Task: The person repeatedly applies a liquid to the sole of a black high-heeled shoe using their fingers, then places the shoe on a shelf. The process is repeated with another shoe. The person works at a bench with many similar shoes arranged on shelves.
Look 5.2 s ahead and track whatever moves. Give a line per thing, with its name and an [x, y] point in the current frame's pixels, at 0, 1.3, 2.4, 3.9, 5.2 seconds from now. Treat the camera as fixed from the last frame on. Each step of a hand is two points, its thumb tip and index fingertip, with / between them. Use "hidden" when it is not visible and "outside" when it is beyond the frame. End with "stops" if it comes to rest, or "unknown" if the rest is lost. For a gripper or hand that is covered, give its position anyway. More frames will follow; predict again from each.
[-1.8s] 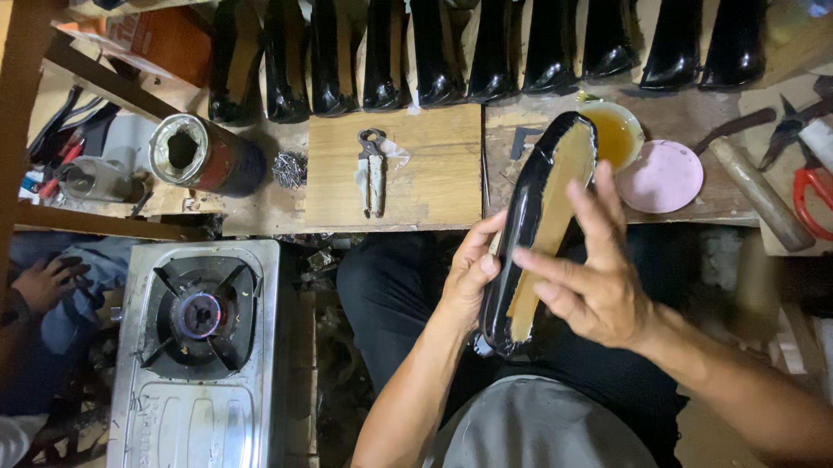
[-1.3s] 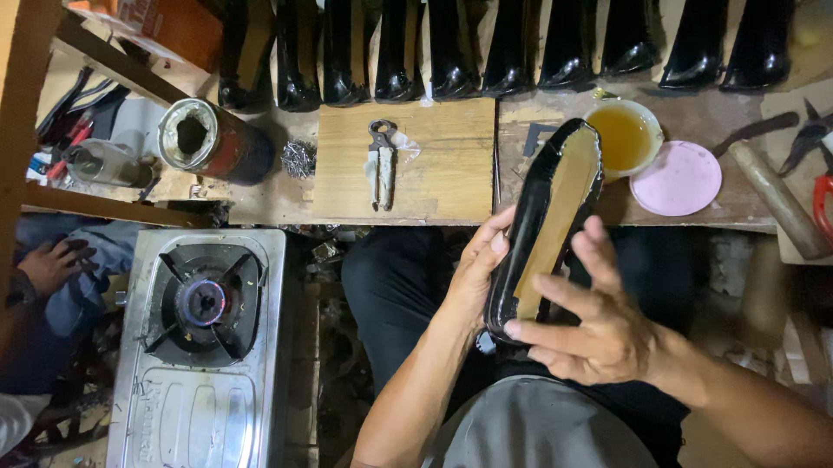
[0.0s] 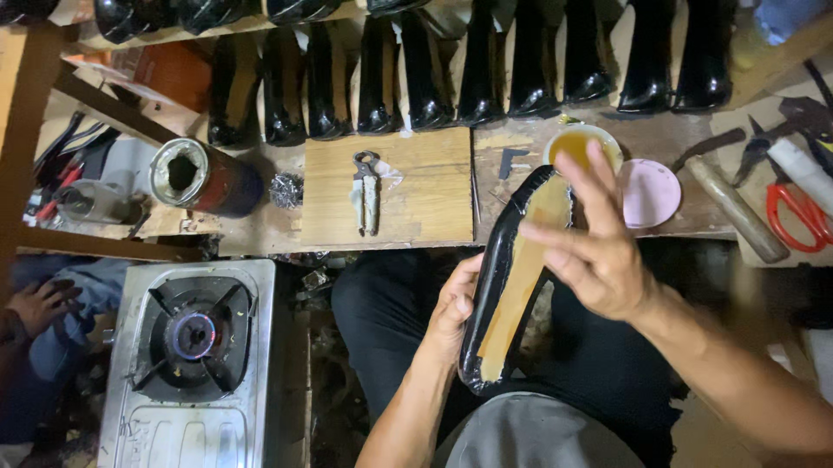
black glossy shoe with tan sole: [514, 277] [502, 280] [496, 261] [512, 298] outside
left hand: [462, 302]/[498, 254] [448, 306]/[485, 257] [450, 277]/[481, 242] [470, 320]/[492, 266] outside
right hand: [547, 255]/[524, 231] [557, 244]/[537, 219] [510, 348]/[485, 320] [590, 210]/[588, 160] [658, 182]/[678, 148]

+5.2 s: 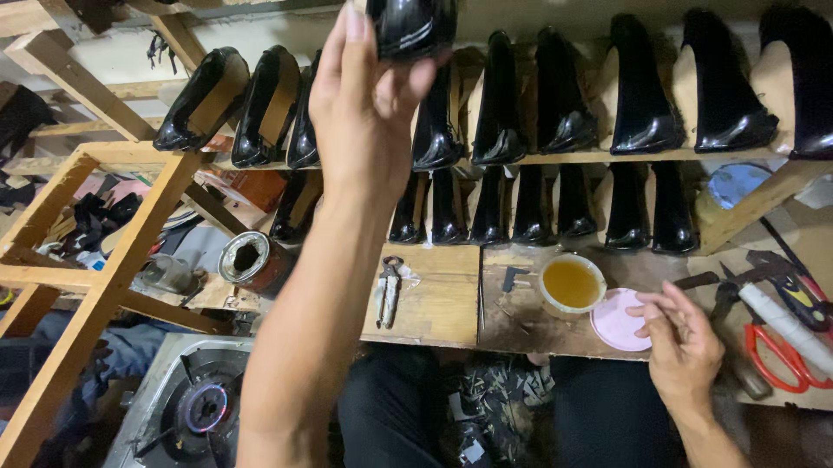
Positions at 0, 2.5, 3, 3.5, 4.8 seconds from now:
right hand: [650, 312]/[665, 283] [637, 284]/[643, 266] [631, 289]/[639, 266] [638, 286]/[652, 259] [494, 384]/[495, 337]

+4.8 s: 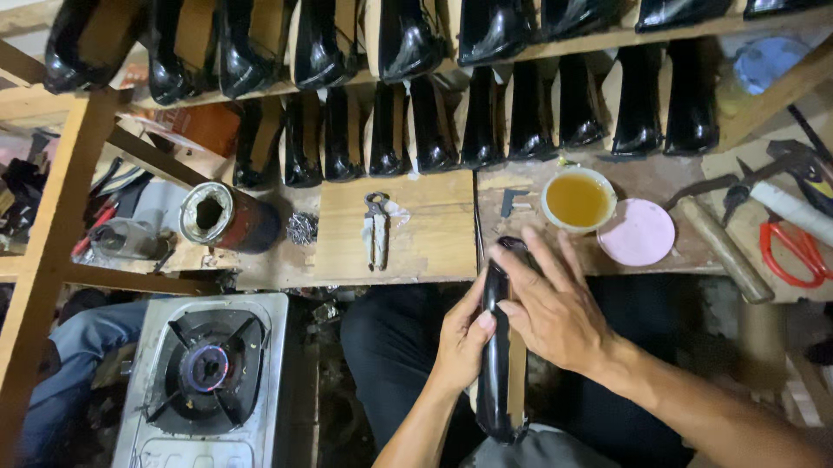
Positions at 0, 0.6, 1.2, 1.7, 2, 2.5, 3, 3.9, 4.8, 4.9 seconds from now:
black glossy shoe with tan sole: [502, 341] [507, 325] [503, 313] [500, 320] [497, 325] [492, 318] [492, 310] [471, 310] [522, 330] [523, 331]
left hand: [489, 315]/[486, 268] [492, 333]/[481, 261] [496, 322]/[472, 259] [489, 312]/[471, 261] [474, 314]/[468, 264] [457, 309]/[468, 254] [479, 316]/[459, 257] [431, 273]/[465, 251] [496, 310]/[508, 266] [497, 315]/[508, 270]
right hand: [499, 312]/[496, 265] [511, 301]/[514, 254] [518, 326]/[528, 304] [505, 333]/[506, 279] [498, 342]/[499, 286] [509, 365]/[492, 332] [497, 335]/[501, 270] [564, 242]/[581, 197] [543, 313]/[531, 274] [549, 305]/[535, 270]

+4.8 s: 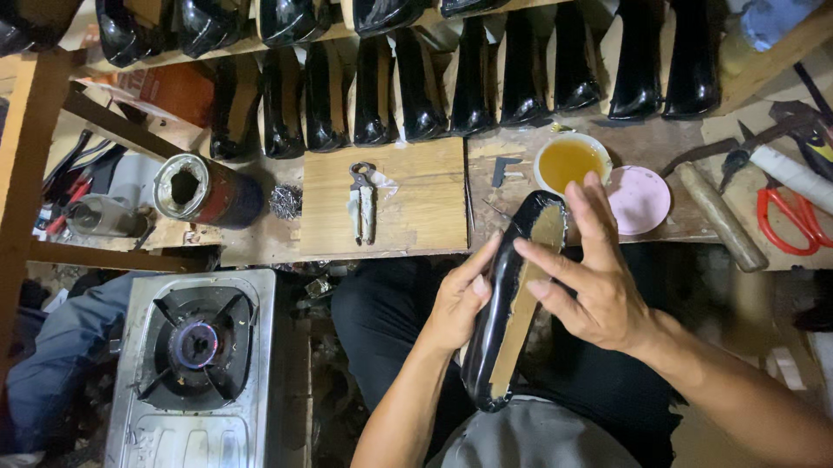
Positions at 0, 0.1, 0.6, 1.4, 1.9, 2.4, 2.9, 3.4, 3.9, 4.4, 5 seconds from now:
black glossy shoe with tan sole: [513, 302] [514, 302] [515, 304] [462, 276] [475, 264] [515, 256] [520, 250] [520, 248] [485, 257] [495, 243] [506, 251]
left hand: [487, 282]/[500, 237] [487, 288]/[499, 241] [489, 278]/[501, 239] [420, 258]/[460, 243] [431, 258]/[464, 228] [479, 265]/[495, 220] [489, 257]/[498, 218] [489, 246]/[500, 214] [450, 241]/[474, 213] [461, 231]/[480, 206] [479, 236]/[496, 214]
right hand: [533, 284]/[521, 246] [539, 277]/[526, 241] [540, 294]/[521, 275] [573, 216]/[577, 188] [578, 203]/[593, 204] [519, 319]/[503, 287] [532, 336]/[512, 310] [524, 358]/[504, 335] [549, 204]/[568, 162] [540, 318]/[525, 296] [519, 342]/[496, 329]

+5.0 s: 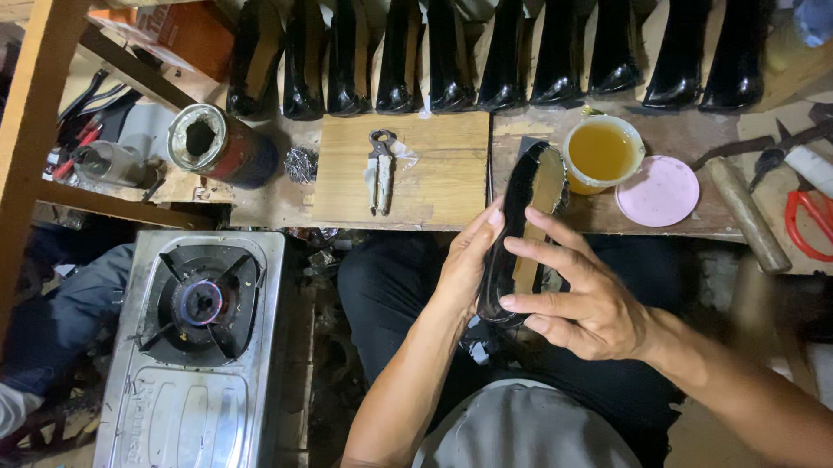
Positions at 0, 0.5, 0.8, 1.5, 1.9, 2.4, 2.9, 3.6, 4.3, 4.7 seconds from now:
black glossy shoe with tan sole: [521, 234] [519, 233] [516, 232] [484, 266] [507, 278] [513, 288] [519, 289] [498, 268] [482, 264] [487, 237]
left hand: [495, 217]/[513, 196] [483, 212]/[516, 205] [479, 209]/[514, 197] [440, 226]/[481, 212] [469, 253]/[504, 212] [491, 275]/[515, 225] [502, 288]/[520, 229] [453, 258]/[486, 215] [403, 250]/[463, 235] [444, 247]/[466, 217]
right hand: [529, 324]/[508, 309] [524, 329]/[504, 306] [521, 337]/[506, 311] [583, 198]/[605, 159] [594, 218]/[582, 218] [532, 271]/[520, 247] [558, 243]/[545, 219] [556, 274]/[543, 239] [579, 193]/[579, 167] [594, 177]/[607, 155]

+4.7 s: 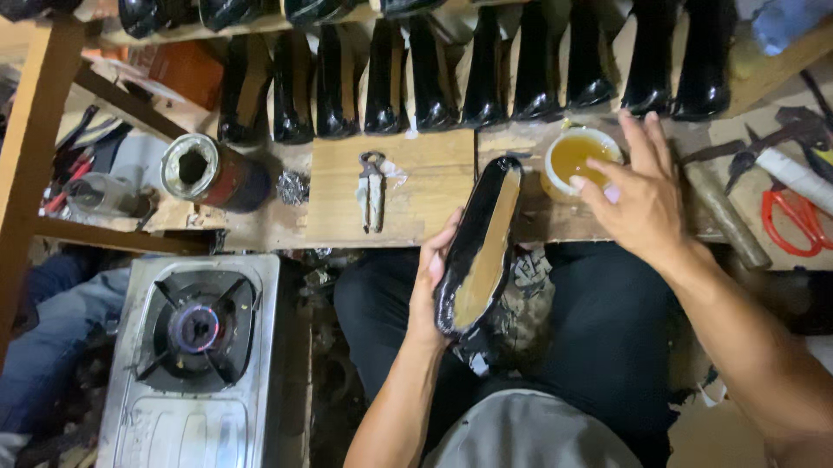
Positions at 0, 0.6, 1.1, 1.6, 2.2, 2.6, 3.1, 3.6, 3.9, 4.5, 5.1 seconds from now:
black glossy shoe with tan sole: [479, 250] [510, 232] [513, 236] [510, 242] [509, 245] [505, 244] [492, 248] [485, 265] [498, 273] [514, 259] [516, 260]
left hand: [437, 261]/[457, 231] [473, 248]/[487, 213] [483, 247]/[491, 214] [478, 239]/[491, 215] [472, 231]/[492, 217] [462, 230]/[489, 213] [449, 257]/[466, 225] [449, 269]/[465, 227] [462, 272]/[479, 233] [483, 262]/[490, 223] [488, 269]/[496, 226]
right hand: [578, 186]/[590, 164] [508, 310]/[492, 280] [514, 317]/[495, 292] [510, 323]/[490, 299] [504, 325]/[486, 298] [509, 330]/[494, 306] [562, 201]/[582, 165] [572, 189]/[584, 178] [573, 236]/[563, 222] [522, 308]/[507, 282] [522, 319]/[507, 300]

